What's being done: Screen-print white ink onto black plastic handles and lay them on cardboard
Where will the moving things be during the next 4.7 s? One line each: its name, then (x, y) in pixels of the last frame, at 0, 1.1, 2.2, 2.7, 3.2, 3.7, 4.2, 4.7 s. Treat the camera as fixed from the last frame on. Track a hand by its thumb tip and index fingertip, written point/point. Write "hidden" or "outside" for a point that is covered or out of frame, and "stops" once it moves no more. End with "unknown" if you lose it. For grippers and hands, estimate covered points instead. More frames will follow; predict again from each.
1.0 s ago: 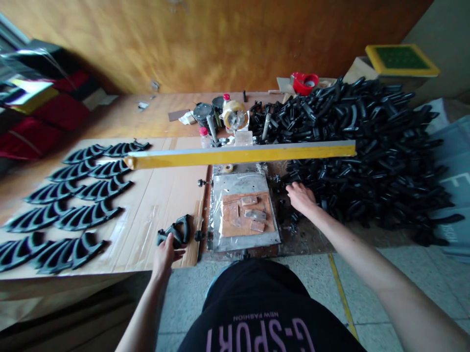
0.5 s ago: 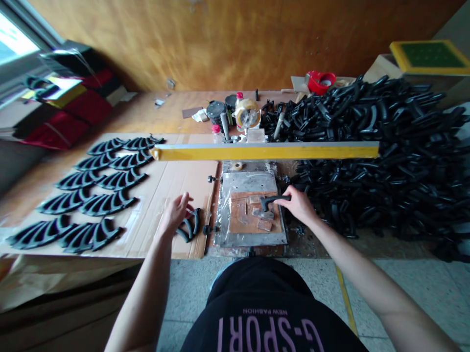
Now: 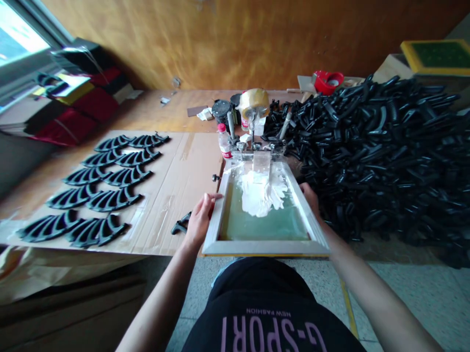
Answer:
screen-printing frame with yellow edge: (263, 207) (259, 208) (285, 150) (285, 150) (262, 208) (258, 205) (260, 206) (287, 142)
ink squeegee block: (261, 163) (258, 182) (263, 132) (263, 132) (263, 132) (259, 215) (257, 197) (259, 176)
left hand: (211, 195)/(221, 194) (224, 208)/(221, 199) (177, 234)/(188, 242) (192, 187)/(199, 191) (213, 203)/(222, 199) (228, 216)/(224, 207) (226, 214)/(222, 205) (190, 157)/(214, 156)

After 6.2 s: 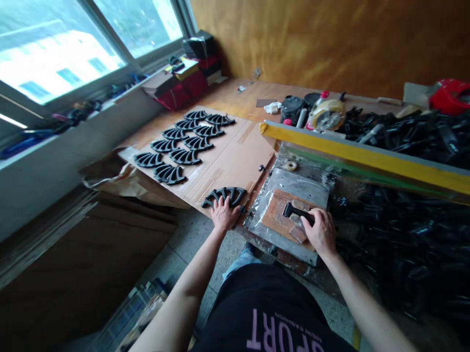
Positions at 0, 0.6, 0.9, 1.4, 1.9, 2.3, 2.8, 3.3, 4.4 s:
screen-printing frame with yellow edge: (349, 159) (349, 159) (349, 159) (349, 159) (349, 159) (349, 159) (349, 159) (298, 215) (303, 212)
black plastic handle: (240, 196) (236, 192) (236, 174) (258, 126) (251, 124) stops
black plastic handle: (233, 195) (223, 188) (225, 166) (250, 120) (245, 121) stops
black plastic handle: (225, 195) (217, 189) (220, 164) (246, 117) (240, 119) stops
black plastic handle: (217, 197) (205, 187) (210, 158) (239, 114) (235, 117) (237, 121) stops
black plastic handle: (209, 201) (209, 200) (215, 171) (239, 119) (231, 120) stops
left hand: (238, 207)/(229, 197) (233, 207)/(229, 199) (230, 183)/(230, 176) (250, 132)/(250, 128) (245, 128)/(243, 127) (242, 134)/(241, 128) (250, 147)/(252, 146) (266, 183)/(270, 184) (266, 177)/(272, 181)
right hand: (303, 217)/(306, 215) (232, 205)/(236, 204) (229, 192)/(231, 185) (229, 175)/(226, 165) (229, 177)/(226, 165) (228, 174)/(226, 164) (237, 187)/(235, 186) (358, 200)/(355, 194) (352, 212)/(342, 208)

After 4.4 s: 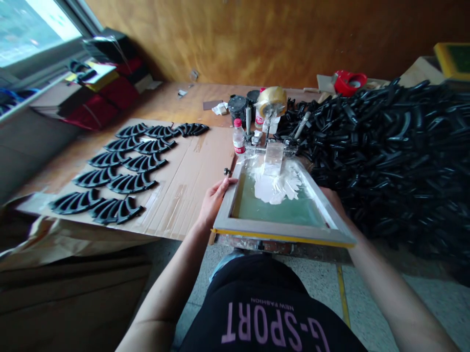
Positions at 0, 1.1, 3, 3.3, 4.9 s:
screen-printing frame with yellow edge: (275, 199) (267, 202) (296, 148) (274, 200) (303, 147)
ink squeegee block: (274, 156) (269, 202) (278, 130) stops
left hand: (229, 181)/(237, 184) (238, 202)/(236, 196) (225, 144)/(232, 156) (229, 185)/(237, 185) (224, 149)/(235, 149)
right hand: (308, 188)/(301, 187) (266, 206)/(262, 202) (269, 206)/(263, 201) unknown

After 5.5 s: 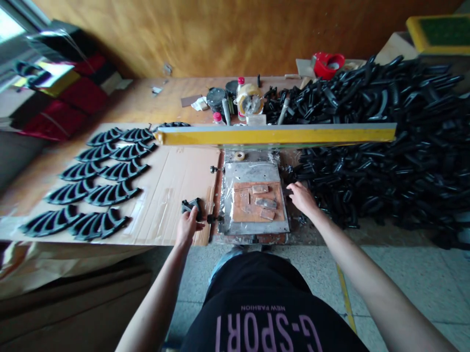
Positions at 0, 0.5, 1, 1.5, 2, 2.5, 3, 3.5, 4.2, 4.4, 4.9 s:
screen-printing frame with yellow edge: (275, 135) (275, 135) (261, 195) (256, 195) (255, 195) (276, 159) (272, 133) (272, 133) (260, 197) (257, 195) (256, 195)
ink squeegee block: (256, 120) (256, 120) (256, 120) (253, 200) (250, 205) (250, 125) (250, 125) (250, 125) (250, 125) (250, 125) (248, 203)
black plastic handle: hidden (270, 191) hidden hidden hidden (261, 197) (230, 215) (182, 217) (173, 218) stops
left hand: (200, 208)/(202, 216) (197, 172)/(202, 179) (210, 191)/(220, 188) (227, 206)/(224, 198) (226, 206)/(223, 198) (182, 154)/(208, 152) (228, 212)/(234, 218) (189, 213)/(187, 225) (215, 199)/(221, 194) (226, 207)/(221, 196) (227, 208)/(222, 199)
right hand: (288, 198)/(283, 195) (276, 192)/(270, 187) (288, 184)/(282, 175) (263, 198)/(259, 201) (256, 203)/(252, 203) (281, 172)/(285, 174) (258, 207)/(258, 209) (309, 191)/(307, 188) (290, 185)/(288, 184) (273, 172)/(273, 157) (261, 203)/(259, 206)

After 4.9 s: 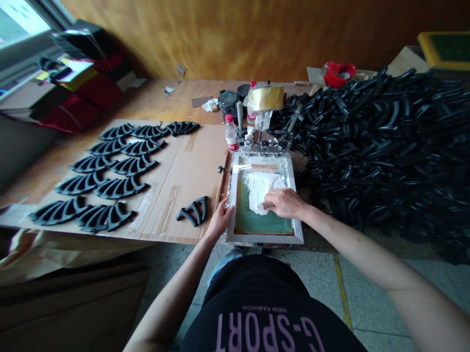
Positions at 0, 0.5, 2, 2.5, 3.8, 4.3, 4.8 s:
screen-printing frame with yellow edge: (264, 198) (266, 200) (303, 143) (270, 198) (275, 185) (294, 142) (294, 142)
ink squeegee block: (267, 203) (269, 165) (268, 150) stops
black plastic handle: hidden hidden (269, 200) hidden hidden (262, 201) (174, 235)
left hand: (234, 208)/(229, 199) (231, 201)/(228, 192) (201, 178)/(204, 191) (223, 187)/(231, 185) (205, 170)/(226, 173) (254, 205)/(260, 209) (181, 225)/(191, 229)
right hand: (269, 205)/(267, 208) (268, 171)/(265, 156) (276, 201)/(267, 198) (299, 183)/(293, 175) (301, 145)/(302, 140) (266, 204)/(266, 205) (322, 174)/(319, 166)

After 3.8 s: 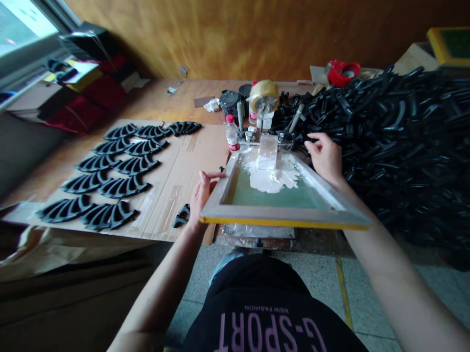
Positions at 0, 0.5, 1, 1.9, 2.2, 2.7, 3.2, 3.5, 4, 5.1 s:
screen-printing frame with yellow edge: (273, 188) (293, 145) (293, 145) (278, 181) (264, 201) (262, 198) (264, 200) (291, 157) (283, 147) (283, 147)
ink squeegee block: (268, 149) (268, 149) (268, 149) (268, 149) (268, 149) (269, 208) (264, 173) (269, 135) stops
black plastic handle: (207, 206) (207, 206) (207, 206) (207, 206) (207, 206) (207, 206) (207, 206) (207, 206) (207, 206) (197, 191)
black plastic handle: (198, 209) (198, 209) (198, 209) (198, 209) (198, 209) (198, 209) (198, 209) (198, 209) (198, 209) (175, 189)
black plastic handle: (185, 212) (185, 212) (185, 212) (185, 212) (185, 212) (185, 212) (185, 212) (185, 212) (185, 212) (166, 191)
black plastic handle: (180, 221) (180, 221) (180, 221) (180, 221) (180, 221) (180, 221) (180, 221) (180, 221) (180, 221) (155, 193)
black plastic handle: hidden (261, 203) (174, 236) (176, 224) (176, 224) (176, 224) (176, 224) (176, 224) (176, 224) (161, 199)
black plastic handle: hidden hidden hidden hidden hidden hidden hidden (268, 200) (238, 215) (167, 207)
left hand: (204, 172)/(225, 175) (254, 207)/(260, 211) (181, 226)/(191, 230) (209, 169)/(226, 168) (231, 202)/(227, 193) (233, 205)/(231, 198) (231, 200)/(229, 194) (206, 147)/(225, 151) (241, 215)/(250, 220) (167, 202)/(174, 211)
right hand: (302, 147)/(303, 141) (266, 206)/(266, 206) (323, 176)/(321, 168) (286, 192)/(284, 190) (285, 171)/(287, 158) (272, 208)/(270, 211) (264, 181)/(260, 168) (296, 169)/(298, 171) (248, 216)/(250, 217) (196, 202)/(197, 198)

